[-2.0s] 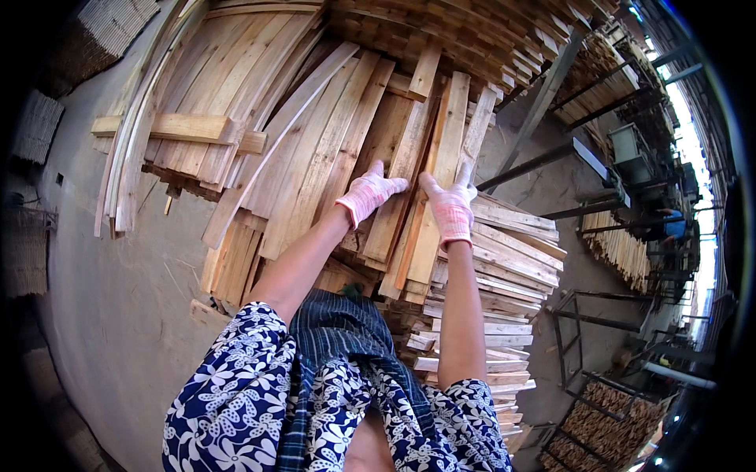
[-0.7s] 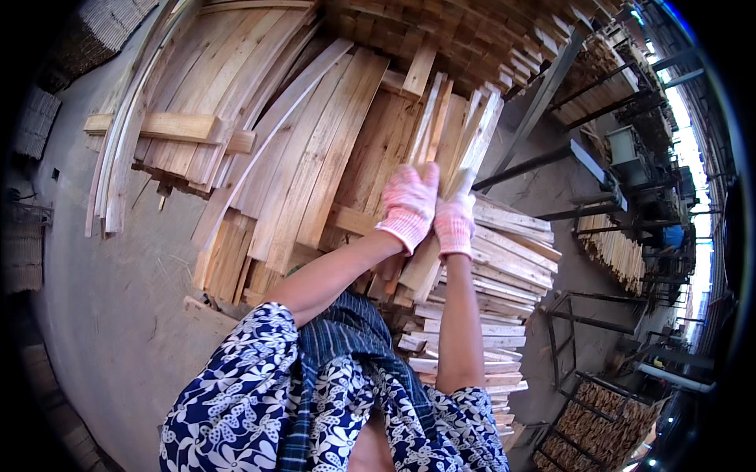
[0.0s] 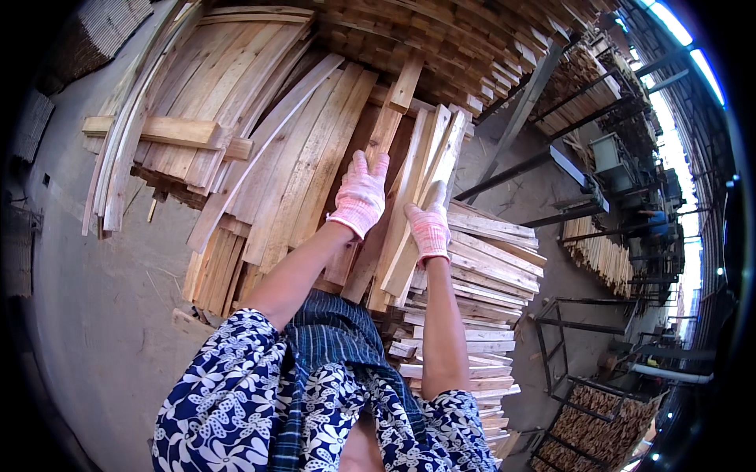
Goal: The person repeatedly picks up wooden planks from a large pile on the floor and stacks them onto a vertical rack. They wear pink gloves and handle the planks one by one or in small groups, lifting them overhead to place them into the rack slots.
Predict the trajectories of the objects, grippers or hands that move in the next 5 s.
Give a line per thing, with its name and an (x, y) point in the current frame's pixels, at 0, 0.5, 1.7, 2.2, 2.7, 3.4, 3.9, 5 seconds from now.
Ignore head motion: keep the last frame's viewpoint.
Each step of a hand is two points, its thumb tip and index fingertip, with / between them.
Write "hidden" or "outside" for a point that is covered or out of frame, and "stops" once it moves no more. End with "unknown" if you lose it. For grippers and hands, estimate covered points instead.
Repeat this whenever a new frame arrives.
knotty brown plank: (367, 177) (387, 223) (381, 194) (431, 206) (426, 196) (401, 180) (392, 175) (392, 175)
bunch of pale planks: (426, 198) (450, 196) (403, 204) (381, 169) stops
left hand: (376, 184)/(380, 155) (399, 228)/(397, 189) (391, 209)/(388, 171) (431, 197)/(434, 180) (342, 310)/(359, 269) (338, 284)/(360, 263) (366, 303)/(389, 269) (399, 372)/(415, 356)
right hand: (410, 208)/(445, 185) (434, 209)/(464, 187) (387, 193)/(403, 179) (434, 210)/(448, 191) (433, 167)/(449, 173) (417, 149)/(442, 134) (442, 138)/(458, 122) (438, 388)/(438, 400)

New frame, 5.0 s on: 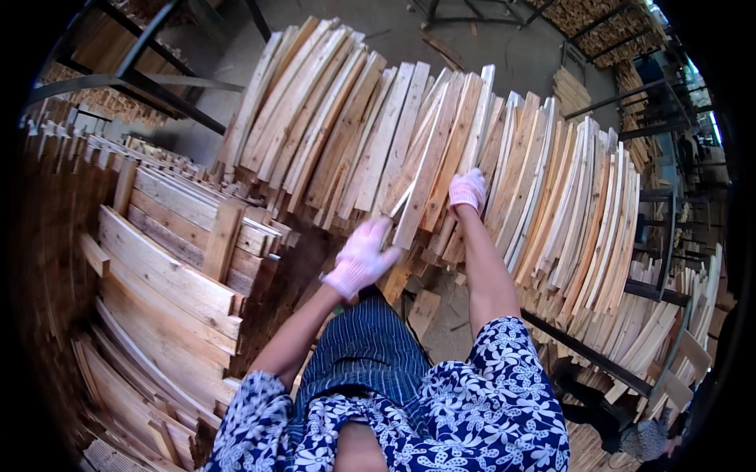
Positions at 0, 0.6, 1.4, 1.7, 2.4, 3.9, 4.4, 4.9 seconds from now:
wide knotty pale plank: (425, 165) (437, 162) (404, 223) (390, 257) (172, 293) (190, 338) stops
orange-edged plank: (451, 153) (462, 155) (427, 227) (414, 262) (166, 314) (162, 317) (160, 313) (184, 187)
left hand: (396, 252)/(382, 221) (427, 202)/(399, 192) (393, 279)/(383, 258) (384, 319)/(367, 292) (223, 383)/(201, 341) (200, 369)/(206, 352) (198, 365)/(207, 348) (204, 369)/(209, 357)
right hand: (454, 175)/(473, 175) (440, 184)/(469, 195) (405, 262)/(411, 253) (422, 270)/(405, 262) (154, 338)/(155, 294) (149, 295)/(129, 269) (176, 329)/(144, 297) (192, 199)/(178, 182)

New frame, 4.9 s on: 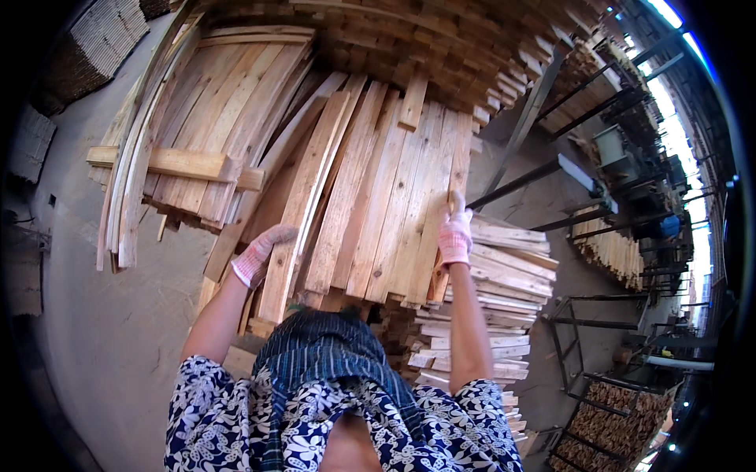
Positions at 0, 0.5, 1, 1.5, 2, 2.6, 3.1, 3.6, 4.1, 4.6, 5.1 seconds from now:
long thin pale slat: (262, 171) (262, 171) (262, 171) (262, 171) (262, 171) (262, 171) (303, 166) (313, 155) (283, 157) (251, 172) (260, 186)
wide knotty pale plank: (302, 201) (310, 215) (266, 186) (187, 134) (179, 142) (169, 139) (176, 158) stops
flat tan plank: hidden (343, 203) (478, 202) (460, 203) (460, 207) (440, 205) stops
bunch of reddish-brown slats: hidden hidden hidden hidden hidden hidden (109, 188) (109, 194) (104, 211) (91, 199) (91, 199)
left hand: (287, 230)/(297, 232) (307, 242)/(314, 239) (257, 264)/(248, 230) (173, 180)/(149, 154) (165, 166)/(153, 158) (189, 153)/(188, 131) (144, 140)/(138, 140) (132, 156)/(128, 150) (129, 171)/(121, 156) (174, 157)/(166, 151) (170, 158)/(157, 121)
right hand: (440, 207)/(453, 191) (327, 204)/(362, 178) (463, 230)/(483, 207) (444, 226)/(468, 207) (457, 233)/(463, 220) (343, 175)/(347, 163) (316, 135)/(326, 123) (318, 147)/(323, 134) (322, 126)/(330, 72) (254, 105)/(269, 65) (256, 122)/(274, 91)

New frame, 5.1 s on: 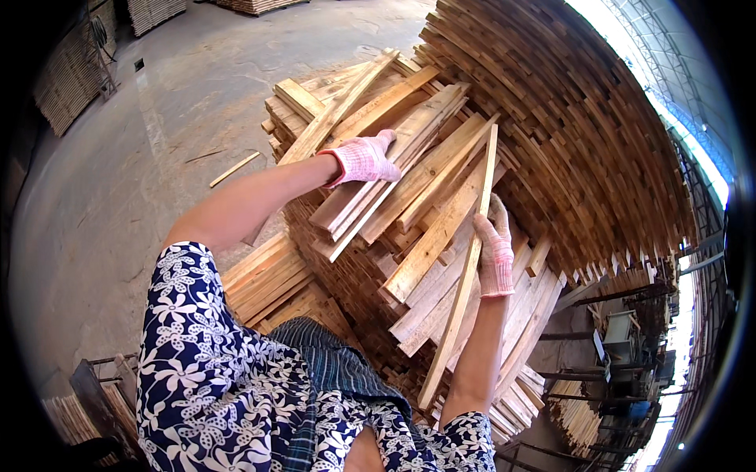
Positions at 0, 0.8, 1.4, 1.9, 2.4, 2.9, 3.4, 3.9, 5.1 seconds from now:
long thin pale slat: (471, 265) (487, 264) (481, 317) (517, 288) (506, 284) (516, 291) (508, 286) (507, 285) (514, 253)
bunch of reddish-brown slats: (321, 127) (321, 127) (297, 136) (309, 118) (316, 123) stops
pale wooden plank: (390, 159) (429, 196) (445, 224) stops
left hand: (389, 171)/(389, 127) (450, 205)/(436, 174) (341, 113)/(339, 89) (341, 106)/(335, 88) (376, 250)/(373, 249) (348, 254)/(356, 252) (328, 258)/(341, 254) (325, 261)/(336, 255) (374, 317)/(375, 314)
right hand: (479, 215)/(489, 197) (515, 203)/(522, 191) (463, 327)/(482, 307) (509, 285)/(504, 261) (478, 244)/(482, 225) (482, 240)/(482, 225) (470, 254)/(471, 233) (472, 250)/(474, 225) (488, 233)/(500, 217)

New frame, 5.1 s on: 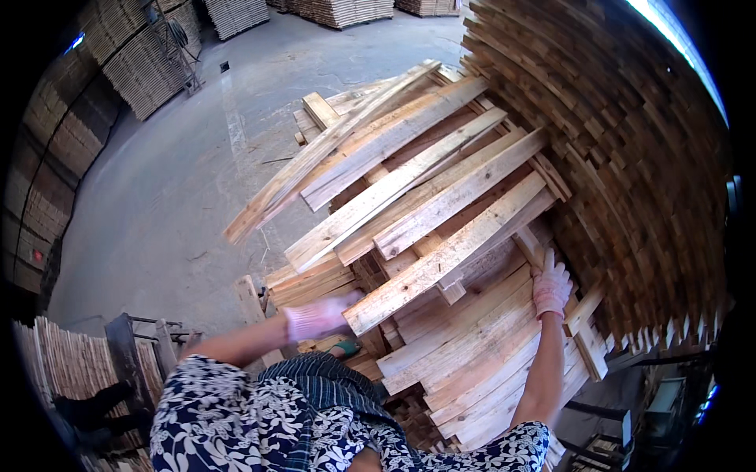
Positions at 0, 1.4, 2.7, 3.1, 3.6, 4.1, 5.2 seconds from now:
bunch of reddish-brown slats: (325, 147) (299, 154) (394, 370) (377, 376) (422, 391) (436, 410) (444, 348)
left hand: (373, 333)/(380, 332) (297, 138)/(319, 151) (402, 361)/(409, 362) (382, 375)/(389, 376) (433, 394)/(440, 396) (446, 393)/(447, 399) (385, 285)/(376, 273)
right hand: (535, 270)/(551, 252) (426, 328)/(448, 302) (531, 401)/(550, 397) (521, 390)/(542, 376) (493, 341)/(511, 320) (542, 384)/(561, 380) (472, 401)/(473, 379)

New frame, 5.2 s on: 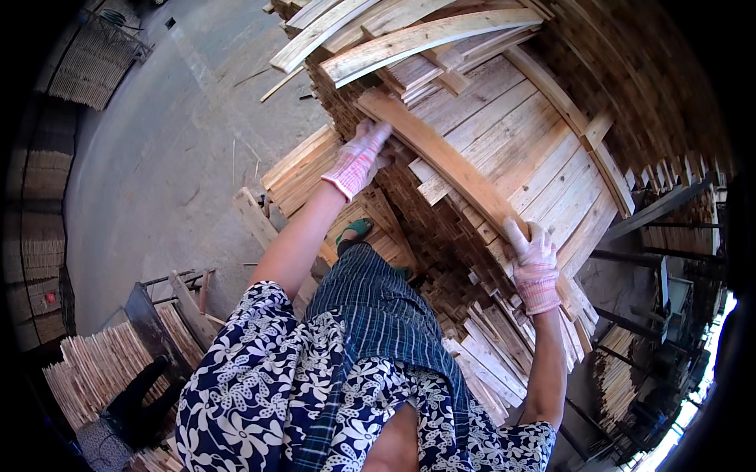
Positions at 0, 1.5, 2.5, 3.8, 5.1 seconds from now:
bunch of reddish-brown slats: (467, 189) (494, 200) (497, 202) (546, 257) (546, 257)
bundle of mixed planks: hidden hidden hidden (410, 440) (418, 414)
left hand: (386, 122)/(372, 121) (364, 103)/(359, 111) (365, 96)/(367, 97) (397, 426)/(412, 404) (406, 396)/(423, 377)
right hand: (509, 250)/(506, 221) (439, 154)/(437, 130) (542, 287)/(574, 286) (360, 422)/(354, 405) (400, 420)/(408, 398)

